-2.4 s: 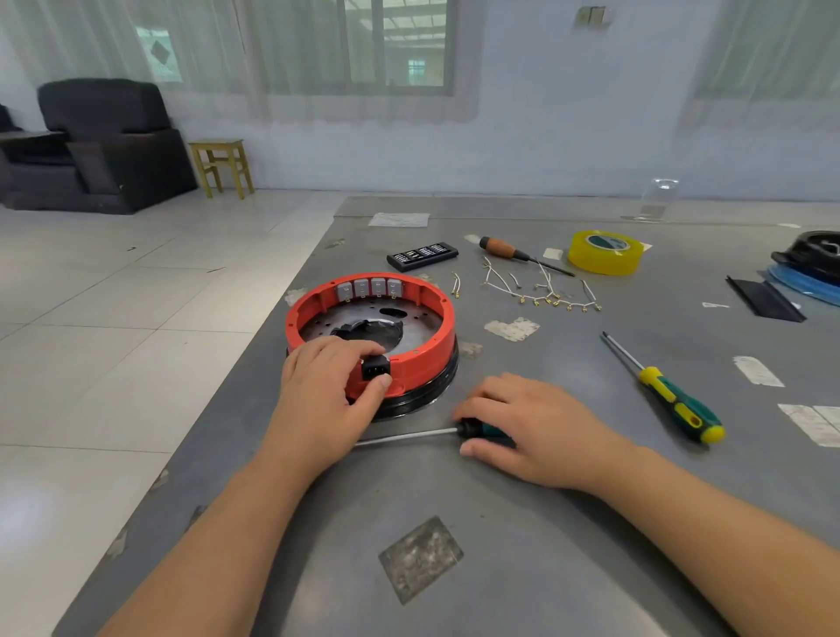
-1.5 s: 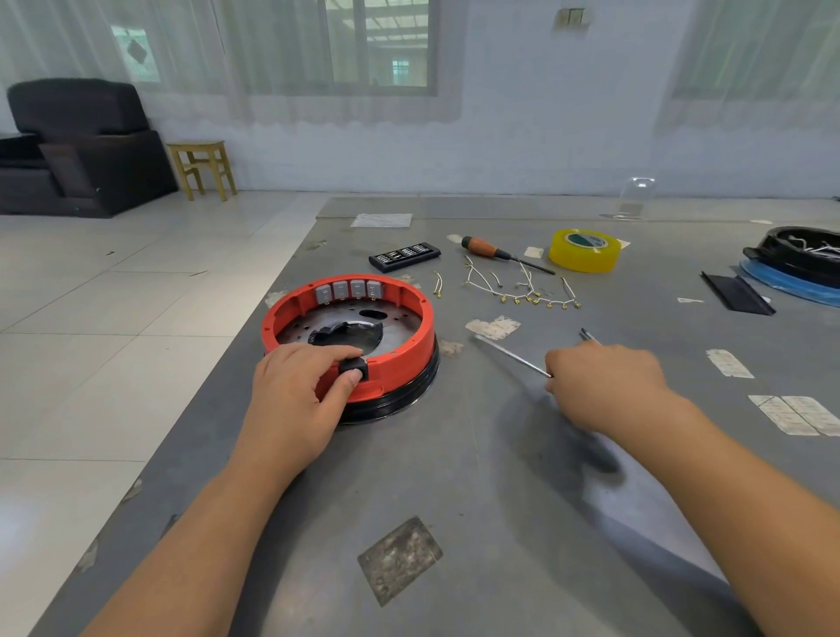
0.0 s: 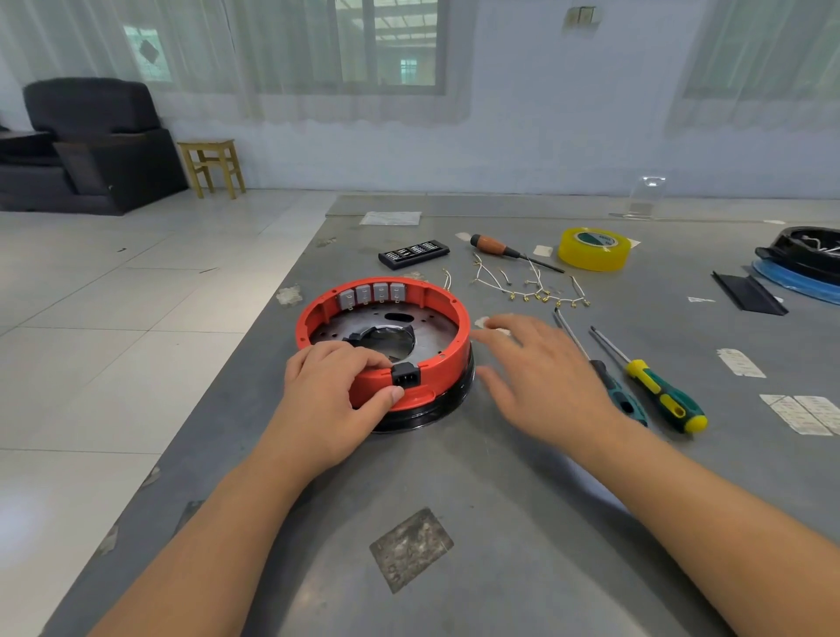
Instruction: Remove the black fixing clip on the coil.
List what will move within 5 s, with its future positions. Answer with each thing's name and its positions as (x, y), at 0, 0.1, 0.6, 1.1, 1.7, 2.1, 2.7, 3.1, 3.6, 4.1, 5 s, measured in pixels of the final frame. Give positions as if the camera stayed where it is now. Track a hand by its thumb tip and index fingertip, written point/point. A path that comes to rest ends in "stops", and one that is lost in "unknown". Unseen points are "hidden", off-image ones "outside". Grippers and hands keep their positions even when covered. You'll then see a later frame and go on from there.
small black clip: (406, 376) (405, 375) (389, 377) (388, 372) (386, 372) (392, 373) stops
left hand: (394, 386)/(390, 362) (388, 388)/(389, 368) (369, 370)/(365, 379) (366, 370)/(362, 384) (363, 371)/(361, 385) (373, 383)/(380, 361) (405, 368)/(414, 356) (406, 365)/(412, 355) (374, 379)/(378, 361) (363, 372)/(366, 383) (377, 377)/(378, 350)
right hand: (480, 370)/(477, 335) (443, 377)/(437, 338) (384, 380)/(376, 362) (383, 372)/(381, 363) (386, 368)/(380, 359) (393, 392)/(407, 352) (417, 375)/(424, 373) (416, 375)/(425, 374) (413, 378)/(413, 358) (378, 384)/(368, 359) (403, 369)/(397, 341)

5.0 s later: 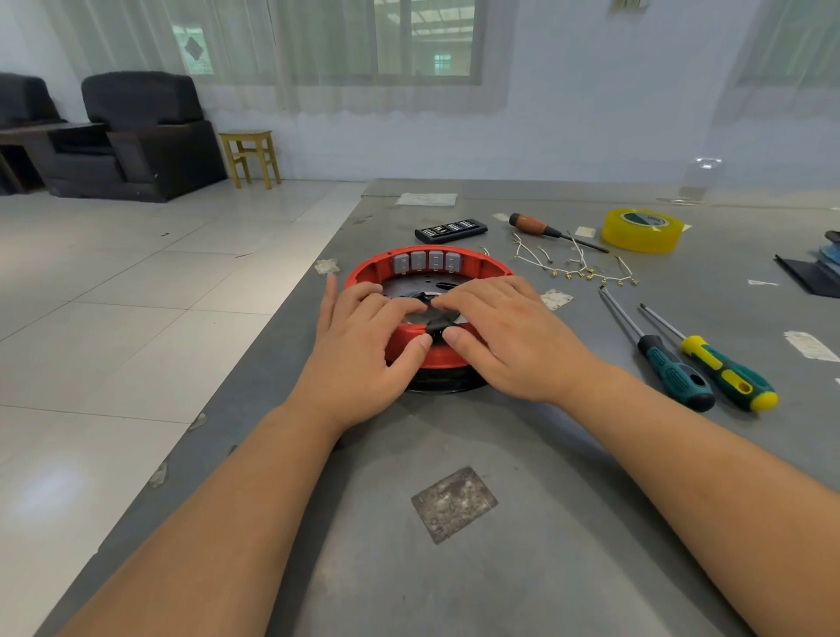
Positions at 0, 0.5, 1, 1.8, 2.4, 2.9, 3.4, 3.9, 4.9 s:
round red casing with black base: (428, 314) (415, 308) (408, 301) (407, 300) (410, 301) stops
teal and black screwdriver: (655, 349) (640, 336) (627, 324) (612, 341) stops
small black clip: (438, 331) (439, 324) (438, 316) (429, 315) (419, 319) (435, 283) (425, 291) (423, 274) (520, 252)
left hand: (423, 334)/(422, 311) (434, 329)/(433, 303) (428, 323)/(424, 296) (402, 333)/(401, 329) (395, 325)/(400, 331) (398, 328)/(403, 333) (400, 300)/(411, 287) (438, 310)/(428, 265) (428, 321)/(434, 330)
right hand: (449, 327)/(442, 302) (583, 310)/(589, 306) (618, 337)/(610, 329) (418, 329)/(410, 299) (407, 323)/(413, 319) (424, 289)/(422, 292) (411, 311)/(421, 275) (430, 277)/(421, 274) (513, 261)/(510, 252)

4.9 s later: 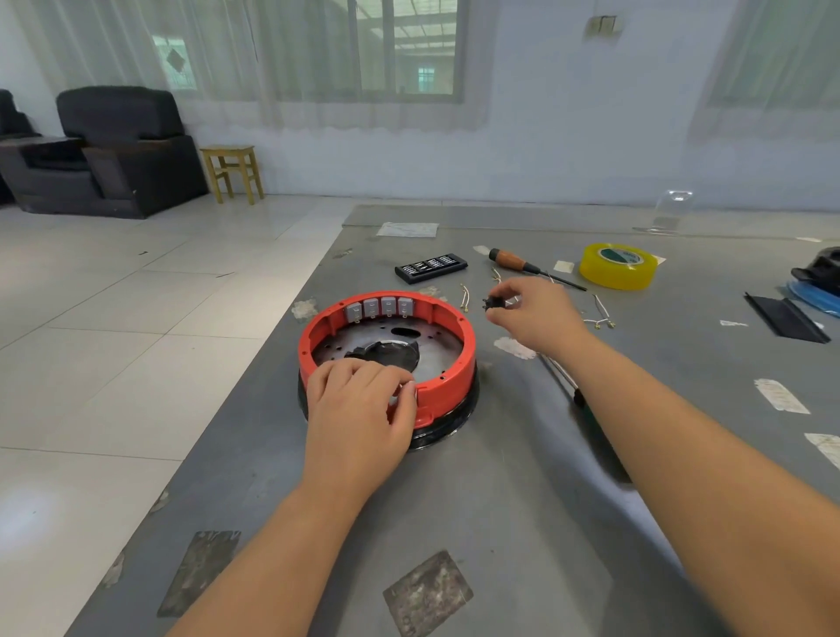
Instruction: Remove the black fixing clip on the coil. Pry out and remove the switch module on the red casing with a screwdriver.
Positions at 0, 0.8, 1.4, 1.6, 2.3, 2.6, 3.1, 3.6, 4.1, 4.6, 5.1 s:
round red casing with black base: (388, 365) (386, 358) (392, 371) (391, 378) (374, 383) (372, 374) (361, 367) (375, 368) (378, 367) (387, 361) (390, 362)
teal and black screwdriver: (579, 398) (579, 398) (579, 398) (579, 398) (579, 398) (579, 398) (579, 398) (579, 398) (579, 398) (589, 396) (539, 355)
left hand: (402, 386)/(408, 392) (408, 384)/(417, 379) (419, 399)/(417, 402) (395, 414)/(399, 410) (366, 428)/(398, 406) (298, 421)/(344, 395) (398, 399)/(396, 376) (363, 397)/(375, 378) (378, 394)/(386, 375) (382, 393)/(388, 368) (380, 378)/(381, 348)
right hand: (489, 310)/(487, 300) (490, 328)/(494, 305) (453, 301)/(448, 325) (458, 324)/(443, 339) (470, 343)/(438, 319) (452, 377)/(432, 344) (405, 391)/(415, 364) (417, 386)/(421, 367) (430, 408)/(432, 344) (574, 390)/(580, 383) (529, 363)/(526, 342)

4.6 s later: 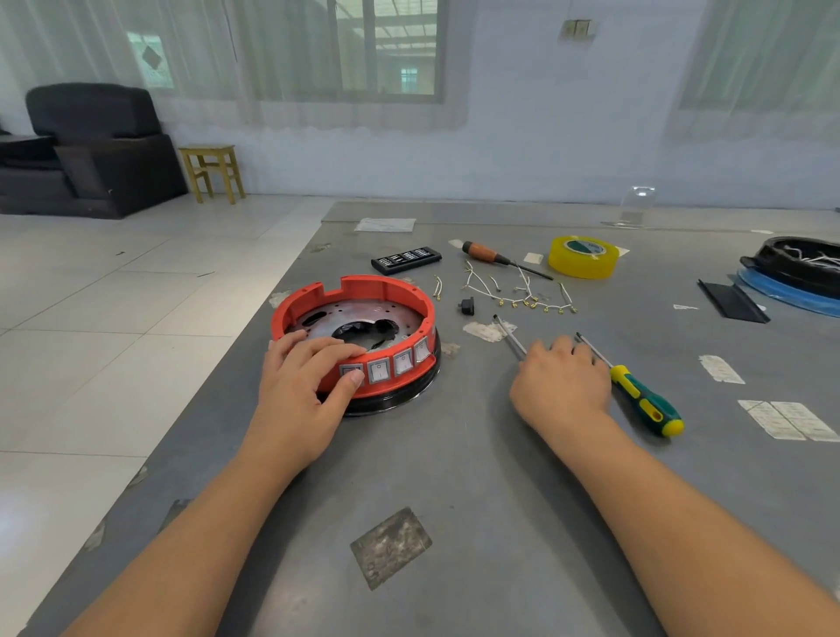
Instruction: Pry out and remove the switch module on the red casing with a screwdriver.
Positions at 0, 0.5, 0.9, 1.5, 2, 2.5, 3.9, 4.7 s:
round red casing with black base: (356, 341) (358, 341) (355, 342) (354, 344) (338, 335) (332, 335) (340, 342) (339, 343)
teal and black screwdriver: (546, 373) (497, 334) (429, 363) (478, 372) (494, 379) (488, 392) (471, 351) (482, 368)
left hand: (352, 372)/(358, 349) (349, 357)/(350, 329) (308, 332)/(323, 334) (345, 368)/(354, 347) (345, 354)/(352, 337) (337, 348)/(352, 333) (340, 355)/(364, 348) (338, 355)/(356, 343)
right hand: (533, 369)/(540, 363) (490, 343)/(488, 324) (438, 378)/(419, 349) (460, 372)/(490, 379) (472, 376)/(511, 387) (464, 386)/(504, 398) (448, 354)/(480, 353) (455, 370)/(501, 374)

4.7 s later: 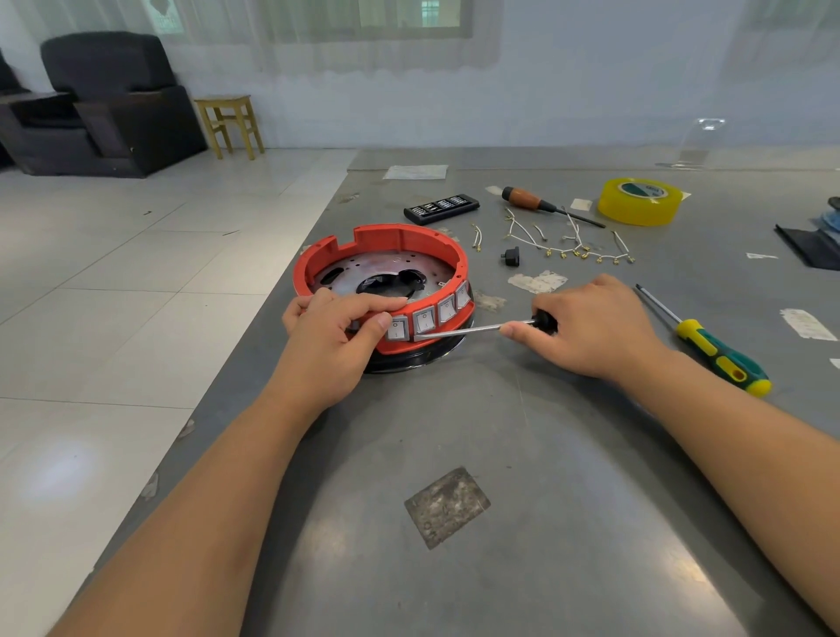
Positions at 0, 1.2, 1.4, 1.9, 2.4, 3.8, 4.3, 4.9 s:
round red casing with black base: (383, 294) (385, 296) (386, 297) (389, 299) (392, 300) (394, 300) (395, 300) (349, 323)
teal and black screwdriver: (537, 322) (548, 304) (550, 306) (532, 300) (500, 304) (530, 290) (537, 297) (531, 301)
left hand: (381, 308)/(403, 294) (392, 320)/(398, 309) (391, 323)/(399, 307) (395, 328)/(405, 308) (396, 331)/(408, 304) (401, 309)/(405, 319) (380, 332)/(401, 303) (427, 335)/(426, 298)
right hand: (507, 325)/(556, 329) (514, 305)/(564, 314) (517, 307)/(566, 317) (494, 308)/(541, 310) (465, 312)/(507, 312) (504, 303)/(544, 281) (517, 305)/(560, 312) (522, 296)/(569, 330)

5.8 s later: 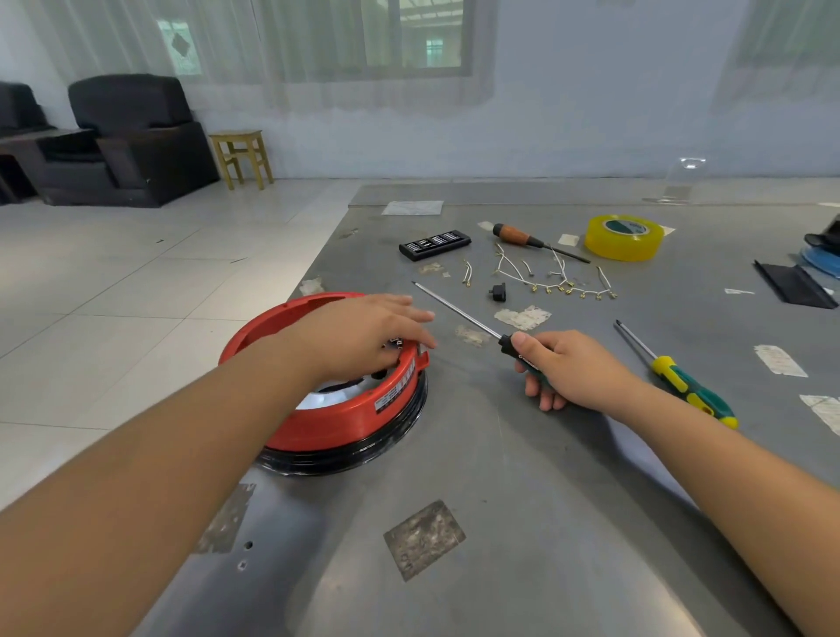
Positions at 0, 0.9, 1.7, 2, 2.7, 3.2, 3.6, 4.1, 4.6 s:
round red casing with black base: (324, 380) (308, 429) (306, 430) (303, 429) (309, 427) (309, 429) stops
teal and black screwdriver: (508, 343) (522, 385) (468, 428) (452, 436) (497, 404) (493, 410) (465, 429) (449, 435) (530, 388)
left hand: (397, 346)/(436, 340) (374, 345)/(390, 318) (376, 342)/(391, 315) (376, 340)/(389, 316) (361, 347)/(380, 315) (358, 345)/(380, 318) (356, 341)/(379, 320) stops
right hand: (514, 333)/(521, 371) (524, 363)/(529, 406) (467, 411)/(474, 453) (452, 420)/(451, 463) (493, 387)/(504, 428) (491, 392)/(498, 437) (462, 413)/(467, 454) (446, 419)/(446, 459) (524, 372)/(548, 402)

